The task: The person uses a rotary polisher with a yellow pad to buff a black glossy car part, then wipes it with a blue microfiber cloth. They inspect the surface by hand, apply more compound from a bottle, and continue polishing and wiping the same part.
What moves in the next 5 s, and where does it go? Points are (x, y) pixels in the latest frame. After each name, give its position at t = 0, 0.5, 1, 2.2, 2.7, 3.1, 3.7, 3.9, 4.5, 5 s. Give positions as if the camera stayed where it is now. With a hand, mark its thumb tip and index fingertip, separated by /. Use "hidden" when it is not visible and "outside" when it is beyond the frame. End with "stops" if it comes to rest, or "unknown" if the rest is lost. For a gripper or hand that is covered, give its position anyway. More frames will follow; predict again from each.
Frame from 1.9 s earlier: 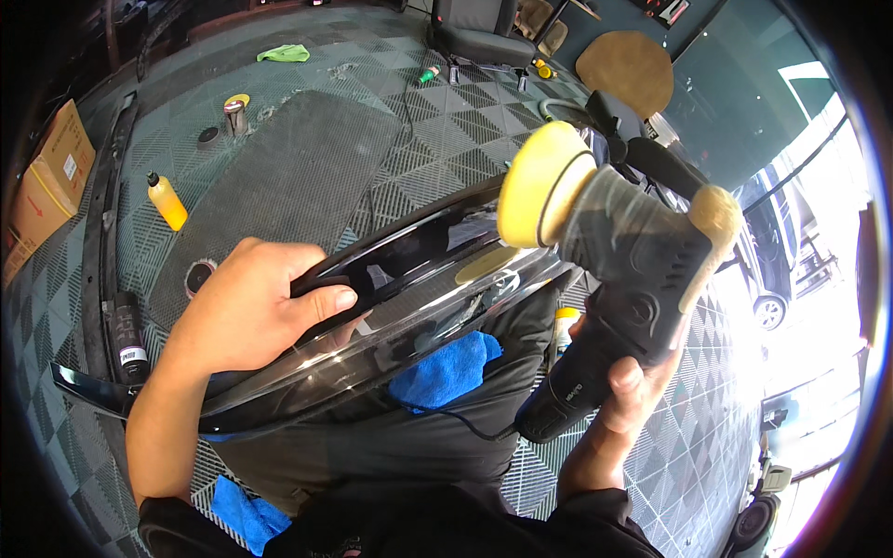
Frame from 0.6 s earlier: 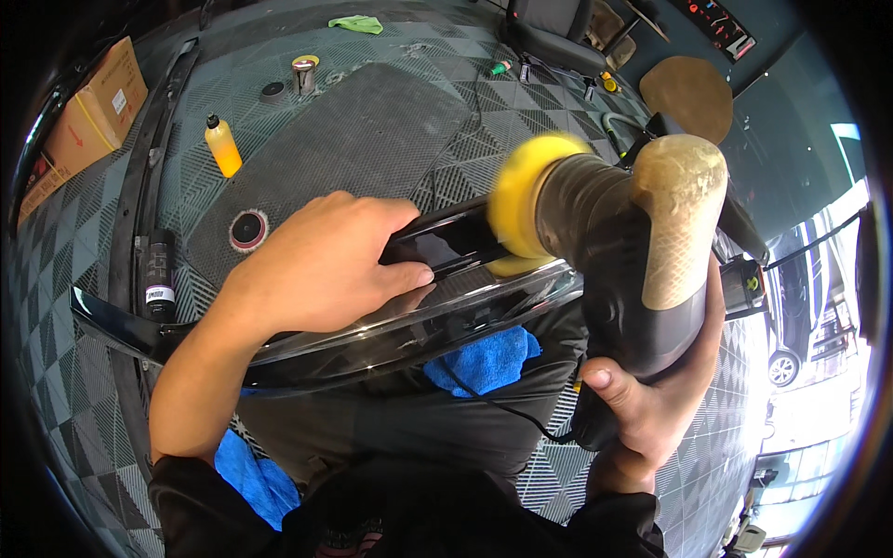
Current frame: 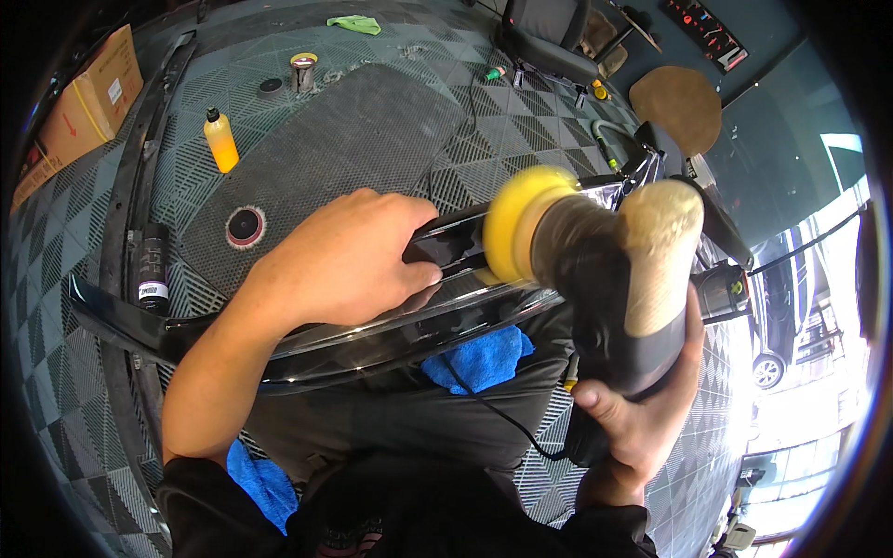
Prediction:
rotary polisher with yellow pad: (614, 286) (586, 330) (572, 350) (568, 375) (569, 386) (561, 389) (554, 391) (550, 391) (584, 373) (538, 396)
left hand: (437, 279)/(417, 249) (396, 295)/(387, 259) (396, 306)/(393, 263) (396, 319)/(399, 271) (390, 323)/(398, 273) (393, 327)/(399, 276) (369, 337)/(381, 285) stops
right hand: (575, 397)/(676, 271) (543, 456)/(655, 309) (535, 494)/(655, 340) (539, 494)/(673, 351) (543, 489)/(660, 368) (540, 477)/(599, 427) (523, 479)/(609, 382) (521, 483)/(602, 389) (532, 455)/(606, 396) (524, 471)/(594, 413)

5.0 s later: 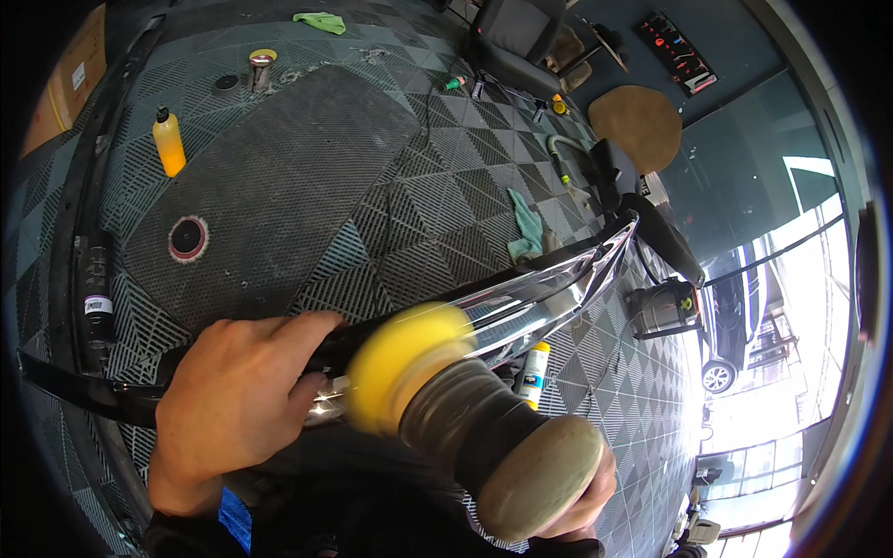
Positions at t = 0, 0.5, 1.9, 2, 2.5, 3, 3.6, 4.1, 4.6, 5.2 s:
rotary polisher with yellow pad: (488, 439) (566, 397) (566, 417) (581, 402) (626, 371) (628, 368) (601, 387) (559, 428) (578, 413) (590, 396)
glossy black car trim part: (352, 363) (416, 357) (420, 362) (436, 353) (449, 353) (449, 355) (451, 354) (426, 363) (440, 361) (451, 356)
left hand: (312, 387)/(325, 329) (313, 380)/(324, 332) (313, 397)/(320, 348) (312, 391)/(320, 347) (315, 392)/(322, 349) (308, 398)/(317, 351) (310, 396)/(319, 346) (310, 400)/(319, 350) (310, 404)/(323, 353) (317, 403)/(330, 352)
right hand: (476, 509)/(546, 458) (534, 505)/(629, 391) (567, 492)/(612, 452) (560, 498)/(636, 401) (596, 469)/(667, 377) (608, 466)/(674, 373) (578, 492)/(656, 386) (531, 506)/(609, 431) (548, 499)/(632, 417) (576, 500)/(653, 421)

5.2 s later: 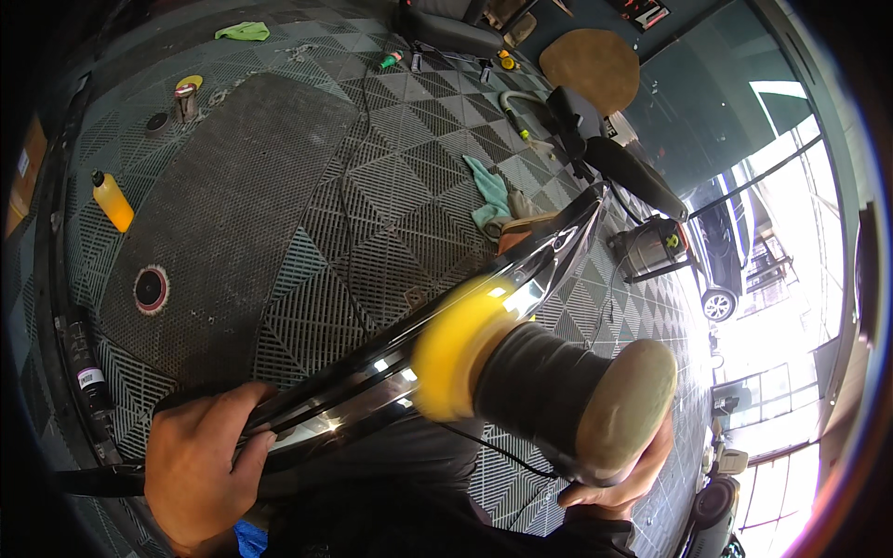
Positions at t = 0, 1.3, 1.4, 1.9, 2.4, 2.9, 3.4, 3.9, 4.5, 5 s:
rotary polisher with yellow pad: (561, 393) (511, 446) (475, 474) (405, 533) (399, 520) (426, 497) (444, 475) (488, 435) (513, 426) (563, 392)
glossy black car trim part: (393, 374) (341, 412) (325, 420) (390, 364) (365, 351) (395, 340) (419, 327) (326, 390) (344, 394) (381, 383)
left hand: (271, 445)/(266, 396) (267, 443)/(263, 397) (272, 450)/(264, 396) (259, 439)/(257, 382) (255, 445)/(251, 389) (256, 442)/(253, 388) (253, 437)/(252, 383) (254, 447)/(247, 391) (258, 449)/(248, 398) (259, 453)/(251, 405)
right hand: (558, 507)/(637, 414) (507, 528)/(594, 411) (482, 543)/(557, 445) outside/(479, 506) (451, 552)/(519, 486) (468, 554)/(526, 468) (484, 550)/(550, 450) (502, 508)/(583, 413) (522, 514)/(592, 398) (546, 492)/(624, 401)

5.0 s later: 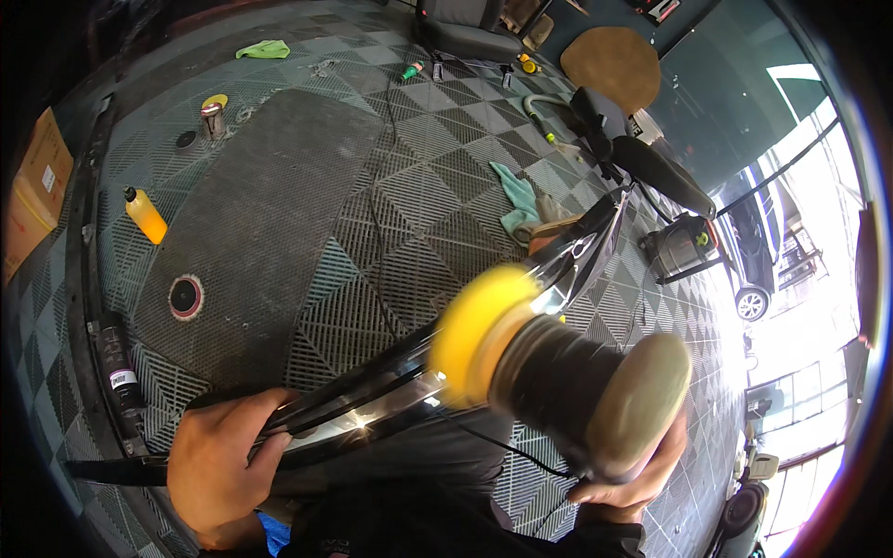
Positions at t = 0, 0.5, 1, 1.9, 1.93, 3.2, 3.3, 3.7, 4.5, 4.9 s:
rotary polisher with yellow pad: (579, 388) (580, 389) (550, 408) (636, 407) (638, 409) (560, 447) (554, 448) (556, 451) (546, 459) (540, 459)
glossy black car trim part: (405, 379) (411, 378) (383, 388) (372, 286) (373, 285) (348, 296) (362, 295) (390, 303) (408, 307) (402, 337)
left hand: (285, 442)/(280, 397) (286, 442)/(281, 398) (284, 438)/(285, 397) (272, 355)/(261, 277) (276, 351)/(263, 277) (278, 318)/(241, 304) (287, 326)/(248, 306) (323, 329)/(276, 310) (284, 337)/(254, 333) (282, 376)/(252, 367)
right hand: (558, 488)/(642, 397) (574, 501)/(644, 396) (583, 459)/(649, 385) (680, 404)/(653, 367) (681, 405)/(652, 369) (581, 442)/(566, 436) (575, 442)/(562, 436) (574, 441)/(560, 426) (555, 445)/(548, 444) (538, 445)/(549, 451)

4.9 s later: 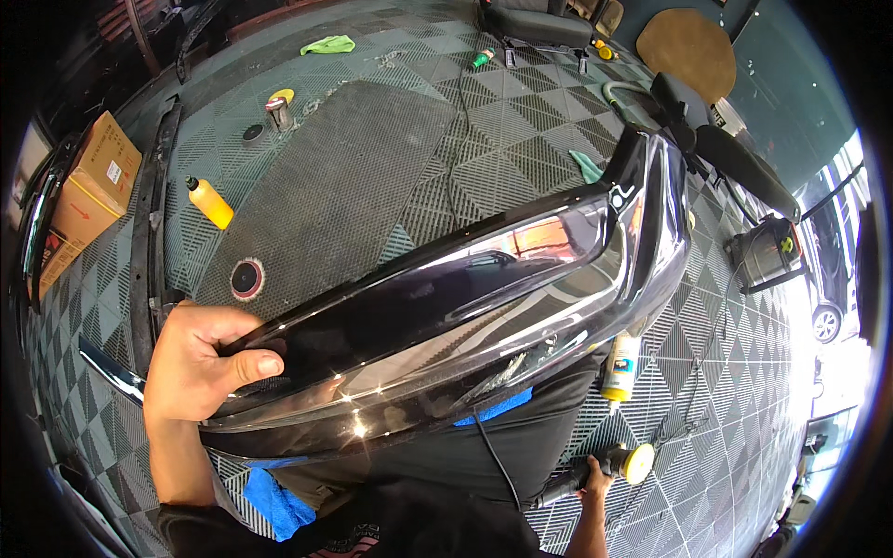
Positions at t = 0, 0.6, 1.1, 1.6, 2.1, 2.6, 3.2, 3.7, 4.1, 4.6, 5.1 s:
glossy black car trim part: (426, 335) (407, 352) (415, 367) (406, 378) (414, 375) (412, 380) (412, 379) (410, 382) (413, 381) (381, 390) (340, 404)
left hand: (283, 364)/(263, 351) (272, 382)/(251, 357) (277, 403)/(256, 377) (279, 409)/(257, 382) (279, 409)/(253, 386) (278, 413)/(257, 386) (279, 415)/(258, 391) (280, 418)/(258, 390) (280, 415)/(256, 391) (282, 414)/(259, 380) (283, 410)/(267, 379)
right hand: (589, 459)/(600, 465) (614, 453)/(618, 457) (515, 445)/(590, 307) (418, 430)/(436, 324) (464, 393)/(516, 282) (428, 424)/(443, 324) (460, 402)/(505, 292) (429, 429)/(443, 339) (457, 403)/(491, 301) (433, 421)/(451, 317) (374, 447)/(362, 355)

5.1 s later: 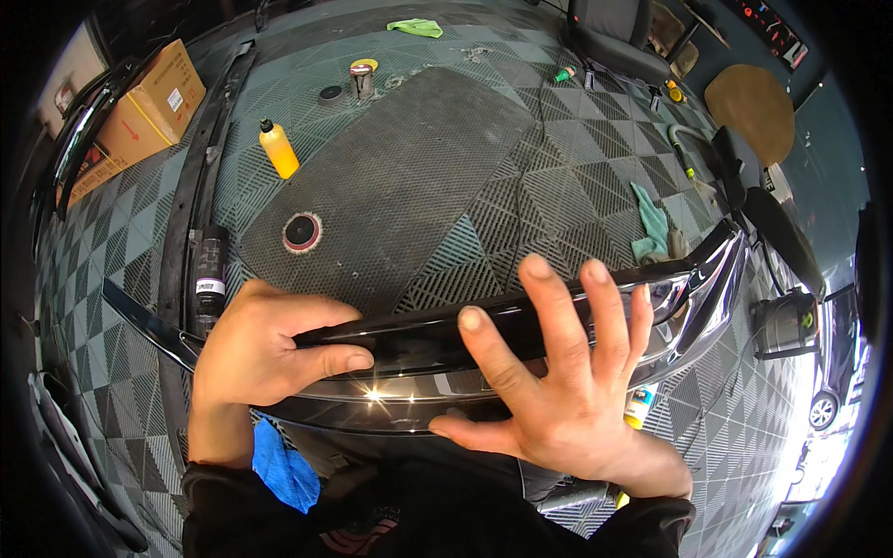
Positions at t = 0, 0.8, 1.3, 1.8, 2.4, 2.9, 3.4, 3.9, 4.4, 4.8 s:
glossy black car trim part: (433, 370) (424, 367) (519, 337) (498, 316) (489, 329) (476, 336) (464, 338) (439, 342) (432, 343) (389, 383)
blue microfiber cloth: hidden hidden (555, 399) (522, 405) (772, 332) (645, 262) (600, 258) (592, 281) (579, 276) (482, 283)
left hand: (369, 367)/(356, 332) (367, 368)/(350, 332) (352, 329)/(320, 300) (372, 315)/(350, 294) (375, 327)/(354, 298) (369, 326)/(349, 299) (359, 319)/(347, 292) (371, 319)/(355, 290) (367, 322)/(348, 291) (364, 320)/(351, 292)
right hand: (451, 418)/(478, 324) (496, 403)/(523, 307) (753, 384)/(766, 355) (530, 379)/(544, 347) (738, 348)/(771, 317) (615, 337)/(626, 268) (592, 336)/(590, 278) (587, 350)/(580, 297) (588, 343)/(579, 293) (463, 377)/(463, 326)

